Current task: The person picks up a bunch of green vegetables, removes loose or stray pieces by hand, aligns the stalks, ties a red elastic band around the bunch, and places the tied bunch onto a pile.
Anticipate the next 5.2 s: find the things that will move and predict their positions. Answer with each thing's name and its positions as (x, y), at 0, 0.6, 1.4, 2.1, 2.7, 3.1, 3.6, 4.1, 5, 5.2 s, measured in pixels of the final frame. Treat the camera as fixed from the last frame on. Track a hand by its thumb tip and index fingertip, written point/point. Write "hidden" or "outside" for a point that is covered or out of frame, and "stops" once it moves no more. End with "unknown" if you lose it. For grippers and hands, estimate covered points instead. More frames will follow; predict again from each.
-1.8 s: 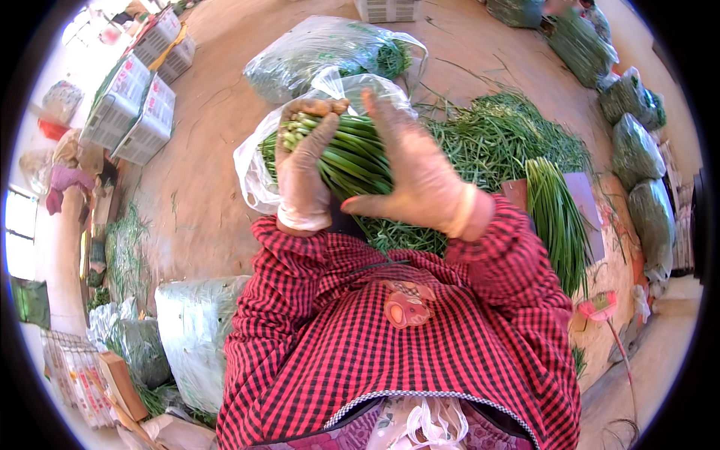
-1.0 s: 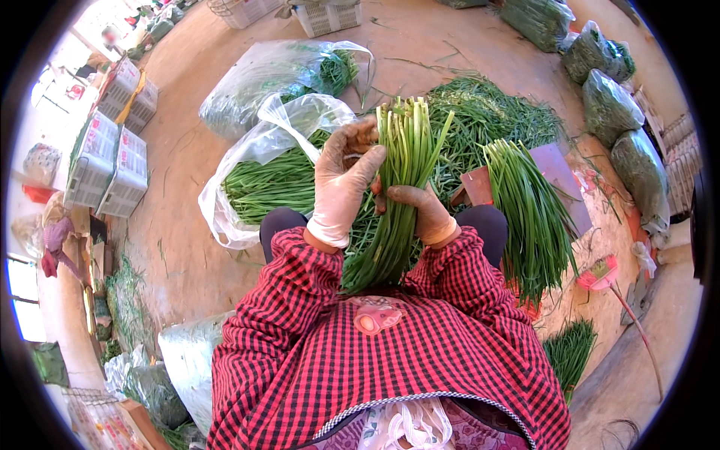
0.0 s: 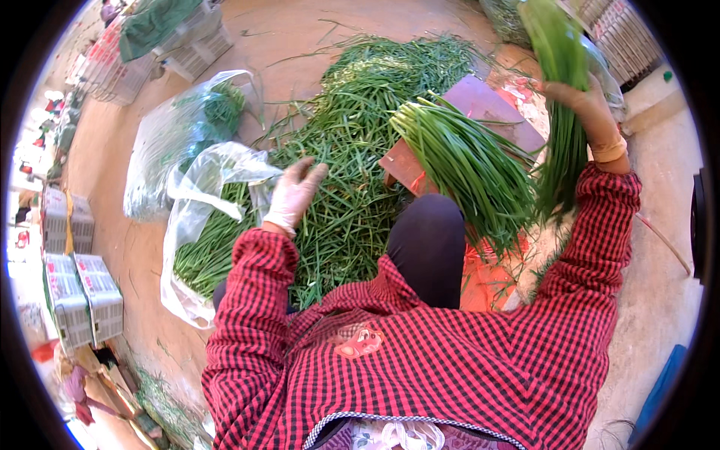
thick bunch of green chives: (467, 166) (451, 153) (442, 158) (438, 151) (441, 139) (443, 147) (453, 148) (459, 140) (429, 134) (429, 134)
thin bunch of green chives: hidden hidden hidden hidden (442, 106) (449, 106) (486, 119) (507, 115) (508, 125) (508, 125)
left hand: (323, 168)/(310, 159) (446, 168)/(419, 149) (405, 176)/(399, 174) (444, 167)/(444, 176) (416, 112)/(414, 96) (423, 121)/(424, 106) (425, 123)/(412, 103) (426, 130)/(414, 103) (389, 175)/(384, 169) (417, 207)/(406, 197)
right hand: (545, 85)/(538, 59) (455, 114)/(459, 114) (425, 133)/(437, 126) (425, 132)/(431, 114) (429, 122)/(428, 107) (432, 114)/(432, 101) (469, 104)/(464, 99) (496, 110)/(507, 101) (462, 124)/(465, 131) (459, 129)/(466, 130)

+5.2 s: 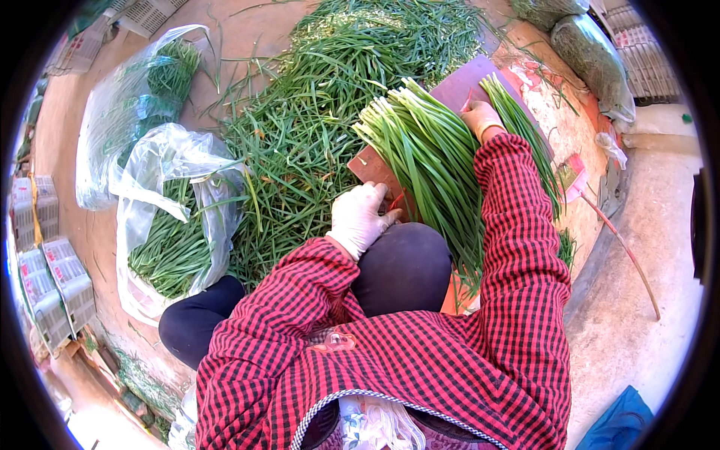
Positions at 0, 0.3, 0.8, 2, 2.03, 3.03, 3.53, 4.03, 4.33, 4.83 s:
thick bunch of green chives: (433, 166) (433, 166) (433, 166) (445, 174) (447, 175) (469, 189) (471, 188) (464, 189) (465, 194) (505, 337)
red tie band: (396, 202) (392, 202) (380, 199) (429, 181) (430, 182) (433, 199) (429, 178) (433, 168) (425, 159) (453, 266)
left hand: (395, 212)/(384, 199) (396, 207)/(378, 196) (365, 209)/(364, 200) (414, 180)/(415, 173) (412, 182)/(413, 176) (412, 196)/(412, 191) (412, 181)/(410, 179) (415, 169)/(412, 170) (416, 166)/(412, 166) (407, 114)/(408, 110)
right hand: (458, 115)/(465, 116) (447, 110)/(456, 109) (429, 109)/(423, 106) (421, 132)/(425, 133) (421, 133)/(425, 133) (416, 139)/(417, 137) (420, 167)/(413, 148) (425, 168)/(422, 145) (421, 160)/(419, 149) (454, 186)/(457, 177)

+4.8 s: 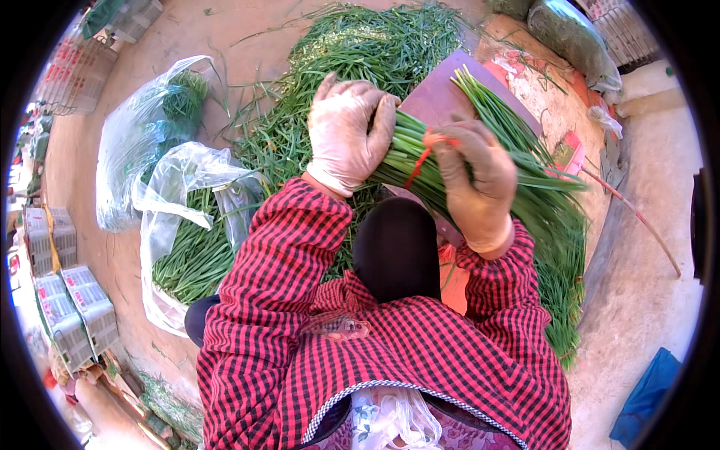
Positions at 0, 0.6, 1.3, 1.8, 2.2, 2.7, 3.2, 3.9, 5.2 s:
thick bunch of green chives: (444, 163) (454, 148) (469, 153) (503, 102) (510, 109) (458, 131) (455, 135) (470, 127) (495, 102)
red tie band: (419, 164) (420, 155) (421, 148) (467, 141) (471, 152) (428, 152) (428, 163) (422, 135) (434, 142)
left hand: (390, 99)/(393, 99) (374, 139)/(374, 132) (414, 184)/(413, 127) (470, 150)/(453, 81) (467, 150)/(460, 105) (427, 163)/(412, 132) (432, 177)/(406, 122) (430, 168)/(416, 127) (423, 156)/(404, 120)
right hand: (433, 145)/(434, 137) (435, 159)/(433, 155) (441, 109)/(438, 108) (448, 181)/(455, 142) (437, 168)/(452, 142) (411, 173)/(412, 167) (429, 189)/(426, 194) (443, 98)/(427, 116) (415, 176)/(410, 170)

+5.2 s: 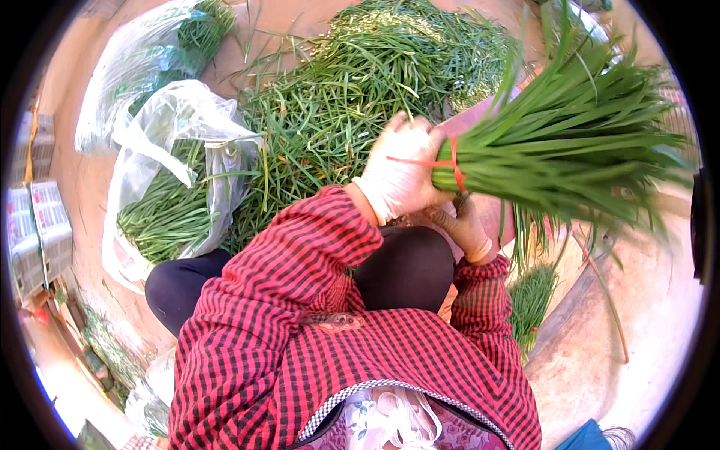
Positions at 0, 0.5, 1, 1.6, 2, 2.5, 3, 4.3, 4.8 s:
thick bunch of green chives: (529, 152) (487, 155) (512, 168) (532, 103) (592, 187) (567, 353) (586, 307) stops
thin bunch of green chives: (535, 191) (535, 191) (535, 191) (535, 191) (535, 191) (535, 191) (535, 191) (535, 191) (524, 170)
red tie band: (454, 164) (449, 172) (485, 161) (554, 311) (562, 349) (566, 374) (575, 328) (575, 328) hidden
red tie band: hidden hidden hidden hidden hidden hidden hidden (507, 266) (452, 139)
left hand: (451, 187)/(446, 142) (421, 198)/(404, 142) (434, 200)/(440, 152) (516, 198)/(520, 177) (538, 309)/(569, 234) (450, 222)/(450, 196) (406, 211)/(403, 188) (521, 285)/(505, 286) (423, 169)/(414, 167)
right hand: (434, 201)/(428, 192) (449, 181)/(437, 184) (460, 175)/(454, 202) (506, 229)/(554, 178) (567, 280)/(603, 251) (554, 327)/(565, 312) (455, 243)/(461, 239) (434, 267)/(433, 264) (494, 176)/(540, 157)

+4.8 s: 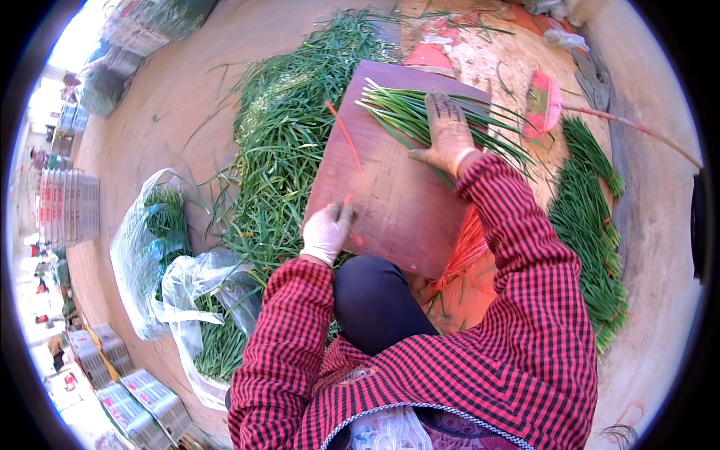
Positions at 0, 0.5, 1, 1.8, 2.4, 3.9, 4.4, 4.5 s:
thin bunch of green chives: (433, 118) (427, 114) (399, 148) hidden hidden hidden hidden hidden
red tie band: (356, 157) (363, 155) (401, 191) hidden hidden hidden hidden hidden
open white plastic bag of chives: (214, 321) (214, 321) (214, 321) (218, 361) (209, 382) (236, 318) (237, 341) (232, 335)
bunch of untrimmed green chives: hidden hidden hidden (220, 358) (224, 367) (240, 374) (217, 378) (215, 380)
left hand: (346, 204)/(344, 206) (369, 214)/(350, 207) (280, 314)/(263, 290) (195, 406)/(196, 400) (199, 414)/(199, 414) (258, 391)/(256, 385) (251, 414)/(249, 415) (248, 410)/(244, 408)
right hand: (414, 149)/(433, 94) (423, 125)/(424, 109) (382, 158)/(380, 134) (181, 351)/(177, 335) (226, 369)/(208, 355) (259, 391)/(241, 381) (222, 385)/(219, 380) (220, 387)/(218, 382)

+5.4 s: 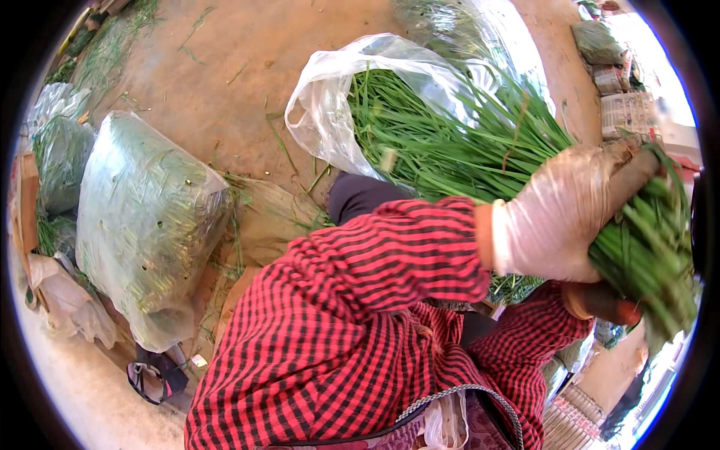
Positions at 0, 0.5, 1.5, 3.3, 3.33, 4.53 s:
bunch of untrimmed green chives: (568, 191) (479, 347) (434, 310) (488, 323) (487, 323) (451, 302)
left hand: (610, 266)/(640, 155) (485, 280)/(490, 295) (457, 298)/(450, 305) (417, 345)/(432, 315) (417, 347)/(432, 317) (362, 327)/(390, 295)
right hand: (628, 324)/(655, 241) (478, 325)/(481, 307) (420, 265)/(415, 258) (520, 272)/(514, 260) (520, 270)/(514, 259) (526, 300)/(527, 292)

